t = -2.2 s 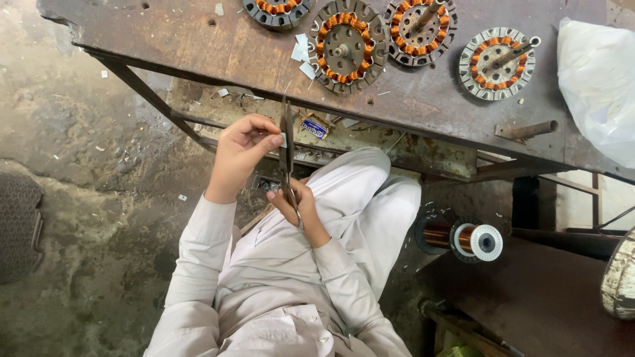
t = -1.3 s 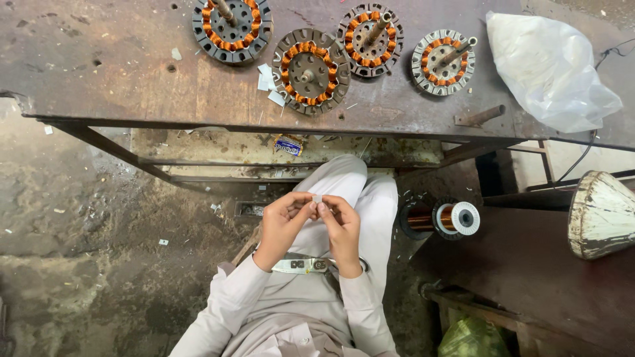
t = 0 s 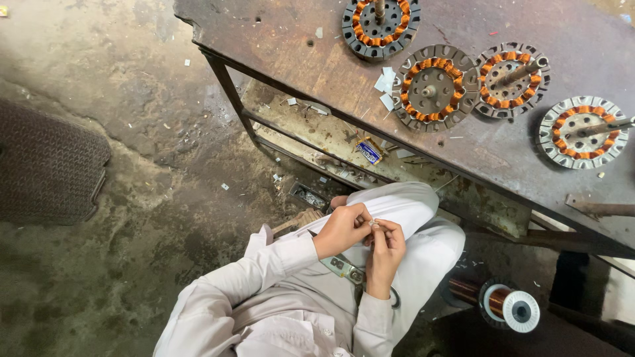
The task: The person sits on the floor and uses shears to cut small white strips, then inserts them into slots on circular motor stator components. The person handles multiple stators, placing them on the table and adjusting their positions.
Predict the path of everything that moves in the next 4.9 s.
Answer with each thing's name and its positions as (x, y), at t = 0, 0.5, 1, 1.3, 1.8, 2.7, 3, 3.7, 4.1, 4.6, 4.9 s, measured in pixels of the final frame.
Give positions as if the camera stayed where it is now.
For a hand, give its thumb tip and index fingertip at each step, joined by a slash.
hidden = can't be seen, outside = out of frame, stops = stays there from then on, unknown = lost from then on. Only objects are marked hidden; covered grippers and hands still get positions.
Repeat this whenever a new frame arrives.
brown-grey stator with copper coils: (434, 89) (434, 89) (434, 89) (434, 89) (450, 109) (462, 113) (468, 118) (463, 113) (431, 121) (422, 122) (436, 132)
small white strip: (373, 223) (373, 226) (360, 228) (363, 229) (381, 220) (459, 126) (464, 131) (461, 128) (458, 127) (477, 124) (474, 135)
left hand: (373, 227)/(368, 224) (373, 228)/(365, 227) (365, 225)/(359, 221) (371, 98)/(380, 85) (434, 82)/(439, 55) (440, 127)/(452, 107) (446, 128)/(458, 112) (447, 129)/(463, 101) (392, 120)/(401, 97) (359, 119)/(378, 114) (379, 133)/(393, 122)
right hand: (377, 226)/(377, 223) (376, 228)/(375, 226) (359, 231)/(363, 225) (361, 232)/(367, 228) (380, 219)/(388, 220) (457, 129)/(470, 125) (464, 134)/(475, 130) (469, 139)/(482, 112) (457, 137)/(474, 122) (473, 135)/(485, 136) (472, 143)/(481, 142)

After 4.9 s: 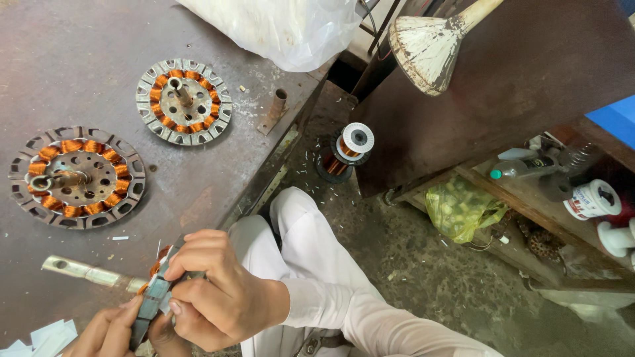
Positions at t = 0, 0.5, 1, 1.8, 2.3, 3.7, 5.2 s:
brown-grey stator with copper coils: (156, 293) (164, 278) (156, 288) (167, 306) (164, 306) (110, 299) (120, 284)
small white strip: (166, 303) (178, 283) (166, 262) (159, 295) (156, 279) hidden hidden
left hand: (147, 311)/(132, 295) (171, 287)/(144, 282) (168, 295)/(136, 289) (174, 311)/(145, 307) (169, 314)/(140, 312) (84, 314)/(66, 306) (94, 282)/(25, 293)
right hand: (178, 300)/(178, 294) (183, 280)/(186, 273) (179, 291)/(177, 266) (180, 303)/(165, 292) (175, 306)/(163, 298) (146, 288)/(128, 243) (164, 259)/(163, 223)

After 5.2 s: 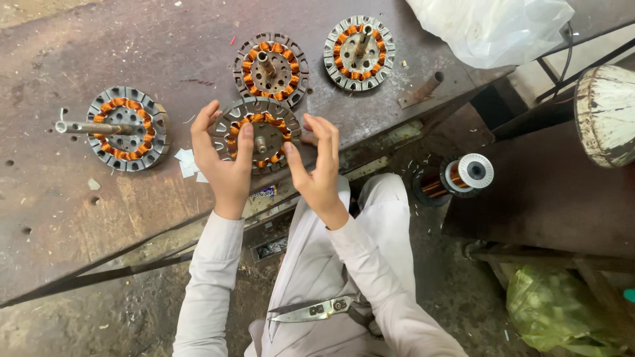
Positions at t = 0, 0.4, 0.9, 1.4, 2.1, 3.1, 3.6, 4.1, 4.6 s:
brown-grey stator with copper coils: (258, 137) (255, 141) (251, 147) (263, 142) (273, 138) (242, 143) (291, 131) (287, 137) (284, 135)
blue-grey stator with copper coils: (127, 129) (127, 129) (127, 129) (127, 129) (181, 148) (202, 138) (216, 152) (211, 164) (203, 168)
left hand: (245, 127)/(214, 106) (237, 129)/(219, 113) (232, 135)/(215, 120) (90, 142)/(78, 135) (198, 144)/(184, 141) (224, 146)/(207, 130) (167, 162)/(167, 148) (184, 182)/(180, 148) (180, 190)/(177, 166)
right hand: (288, 142)/(305, 114) (360, 298)/(355, 284) (372, 305)/(372, 280) (276, 143)/(286, 103) (286, 134)/(295, 104) (214, 180)/(199, 114) (207, 149)/(198, 105) (203, 151)/(194, 114) (208, 149)/(200, 112)

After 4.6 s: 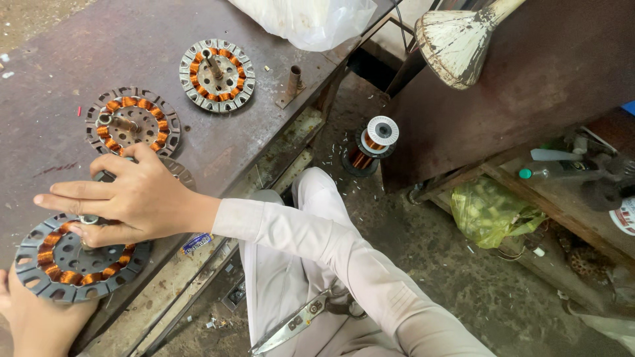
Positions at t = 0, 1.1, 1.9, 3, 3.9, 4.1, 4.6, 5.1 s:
large metal shears: (310, 311) (310, 311) (310, 311) (310, 311) (313, 313) (314, 295) (263, 289) (263, 290)
brown-grey stator with copper coils: (164, 180) (155, 181) (139, 212) (123, 220) stops
blue-grey stator with copper coils: (82, 253) (83, 258) (71, 283) stops
small white strip: hidden hidden hidden hidden (28, 336) outside (210, 300) (214, 301)
pile of white strips: hidden hidden (11, 314) outside stops
left hand: (94, 285)/(78, 262) (72, 290)/(58, 279) (19, 305)/(11, 295) (60, 302)/(24, 277) (35, 340)/(24, 341) outside (214, 306)/(205, 297) (217, 301)/(208, 295)
right hand: (74, 231)/(39, 200) (78, 218)/(49, 191) (110, 178)/(92, 164) (204, 225)/(195, 192) (357, 311)/(338, 303) (338, 304)/(339, 288) (269, 338)/(270, 302) (277, 312)/(277, 305)

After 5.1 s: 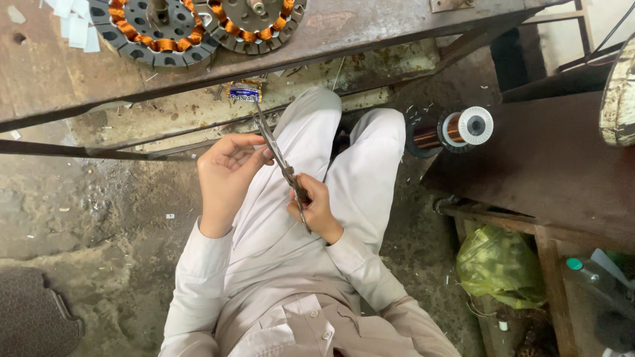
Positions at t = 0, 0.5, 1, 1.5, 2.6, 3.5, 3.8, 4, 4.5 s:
large metal shears: (290, 177) (276, 170) (281, 164) (279, 171) (288, 189) stops
small white strip: (263, 148) (251, 152) (248, 141) (244, 126) (278, 128) (257, 123) (253, 120) (247, 121) (278, 135)
left hand: (265, 150)/(262, 139) (254, 153)/(248, 142) (251, 141)/(245, 136) (245, 126)/(240, 124) (281, 137)/(279, 120) (263, 132)/(246, 114) (265, 130)/(253, 105) (258, 130)/(249, 106) (281, 141)/(273, 117)
right hand: (292, 202)/(297, 196) (293, 202)/(305, 196) (289, 200)/(299, 197) (290, 209)/(292, 202) (275, 219)/(290, 216) (289, 217)/(284, 205) (286, 220)/(284, 209) stops

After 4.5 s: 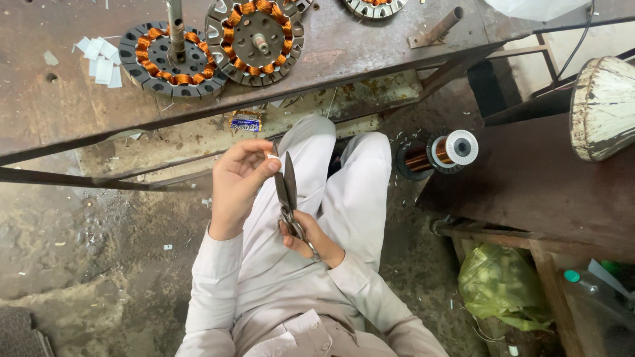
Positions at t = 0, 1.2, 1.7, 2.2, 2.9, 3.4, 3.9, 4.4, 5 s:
large metal shears: (288, 211) (287, 212) (286, 212) (287, 215) (287, 212) (284, 216) (281, 214) (321, 257) (322, 252)
small white strip: (273, 158) (273, 160) (271, 164) (261, 169) (257, 162) (239, 165) (246, 165) (312, 192) (335, 202)
left hand: (276, 163)/(268, 142) (274, 168)/(266, 157) (271, 170)/(262, 161) (253, 174)/(248, 168) (256, 167)/(248, 156) (251, 169)/(233, 157) (237, 167)/(230, 153) (309, 198)/(308, 178) (331, 206)/(333, 199)
right hand: (283, 242)/(284, 230) (280, 237)/(286, 233) (276, 232)/(287, 238) (278, 240)/(285, 231) (279, 237)/(285, 232) (275, 243)/(283, 233) (273, 243)/(284, 233) (351, 279)/(345, 254) (342, 208)/(342, 200)

